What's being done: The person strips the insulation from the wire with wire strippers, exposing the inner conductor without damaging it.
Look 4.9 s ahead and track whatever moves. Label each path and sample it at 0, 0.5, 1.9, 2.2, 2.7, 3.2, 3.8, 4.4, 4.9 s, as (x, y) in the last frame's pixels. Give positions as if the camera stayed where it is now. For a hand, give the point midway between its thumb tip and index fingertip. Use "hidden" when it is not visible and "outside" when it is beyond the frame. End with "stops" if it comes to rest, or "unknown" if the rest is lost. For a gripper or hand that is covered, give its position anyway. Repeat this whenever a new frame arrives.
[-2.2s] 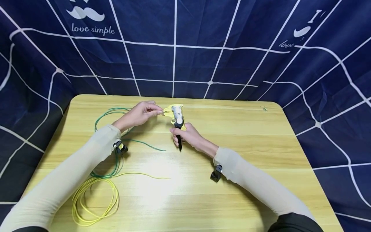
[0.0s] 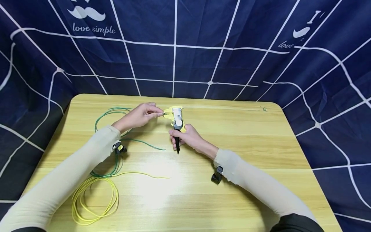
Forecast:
yellow and black wire stripper: (179, 123) (179, 123) (179, 122) (179, 122) (179, 120) (181, 120) (188, 123) (198, 130) (202, 136)
right hand: (175, 135) (176, 135) (177, 134) (177, 134) (179, 133) (178, 134) (187, 130) (199, 133) (204, 138)

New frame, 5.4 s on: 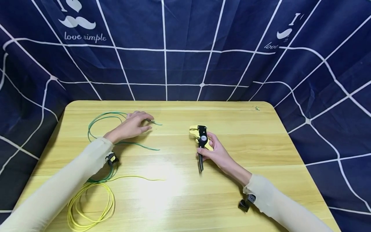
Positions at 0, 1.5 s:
yellow and black wire stripper: (202, 140) (216, 146)
left hand: (157, 124) (153, 147)
right hand: (206, 141) (221, 147)

